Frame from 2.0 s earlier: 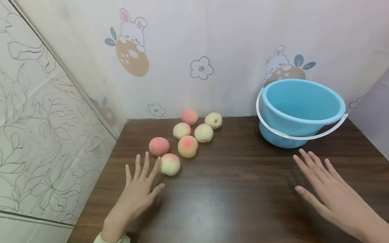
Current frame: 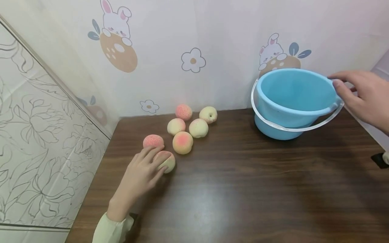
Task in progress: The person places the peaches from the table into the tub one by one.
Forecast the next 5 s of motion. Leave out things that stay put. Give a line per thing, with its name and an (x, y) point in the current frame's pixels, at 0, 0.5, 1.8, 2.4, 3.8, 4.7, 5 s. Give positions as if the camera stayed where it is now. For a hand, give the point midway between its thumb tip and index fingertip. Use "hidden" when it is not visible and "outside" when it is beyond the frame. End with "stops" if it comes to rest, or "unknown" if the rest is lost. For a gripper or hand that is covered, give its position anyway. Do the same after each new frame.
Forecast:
blue plastic bucket with white handle: (295, 103) (295, 103) (295, 106) (290, 113) (279, 131) (270, 137) (269, 137)
pale green peach with pink blush: (165, 162) (165, 162) (165, 162) (165, 162) (165, 162) (164, 154) (169, 145)
left hand: (173, 162) (178, 162) (179, 161) (179, 161) (178, 165) (175, 158) (181, 148)
right hand: (342, 78) (331, 73) (340, 89) (336, 97) (324, 115) (312, 119) (313, 119)

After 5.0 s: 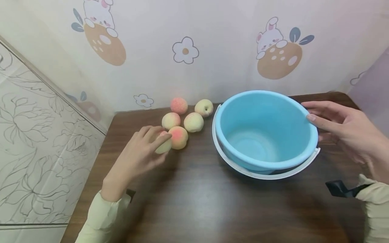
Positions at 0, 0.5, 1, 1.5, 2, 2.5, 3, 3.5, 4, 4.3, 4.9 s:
pale green peach with pink blush: (161, 142) (174, 134) (188, 123) (207, 112) (228, 109) (250, 115) (250, 128) (245, 142) (245, 144) (242, 144) (242, 144)
left hand: (172, 145) (184, 136) (201, 126) (223, 115) (241, 113) (264, 122) (263, 135) (262, 148) (262, 151) (259, 150) (257, 150)

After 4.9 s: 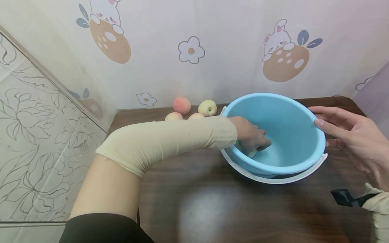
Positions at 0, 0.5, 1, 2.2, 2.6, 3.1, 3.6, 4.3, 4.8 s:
left hand: (262, 152) (265, 152) (270, 146) (257, 108) (233, 102) (213, 111) (200, 122) (191, 134) (191, 137)

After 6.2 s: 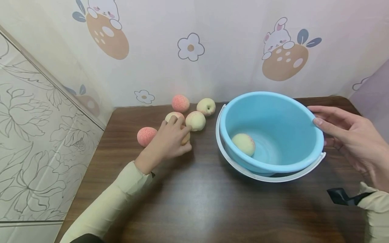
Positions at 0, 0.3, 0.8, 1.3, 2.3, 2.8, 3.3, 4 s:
yellow-orange peach with red spot: (181, 135) (180, 132) (182, 125) (186, 118) (211, 111) (231, 109) (257, 117) (278, 132)
left hand: (191, 138) (191, 135) (192, 127) (197, 118) (224, 108) (245, 106) (274, 117) (303, 136)

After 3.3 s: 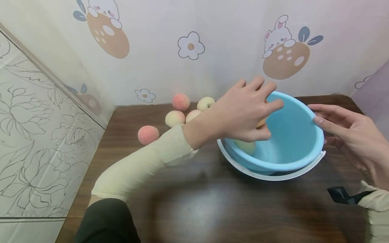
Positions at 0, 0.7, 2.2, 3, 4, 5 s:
yellow-orange peach with red spot: (256, 116) (277, 131) (272, 150) stops
left hand: (274, 116) (302, 135) (300, 154) (295, 156) (292, 129) (260, 91)

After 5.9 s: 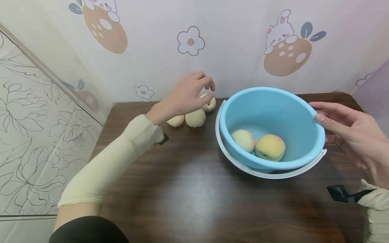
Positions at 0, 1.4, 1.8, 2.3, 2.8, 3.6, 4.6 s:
pink-red peach: hidden hidden (148, 130) (148, 130) (149, 130) (151, 124) (171, 117)
left hand: (218, 92) (169, 118) (162, 124) (162, 126) (161, 126) (162, 123) (185, 110)

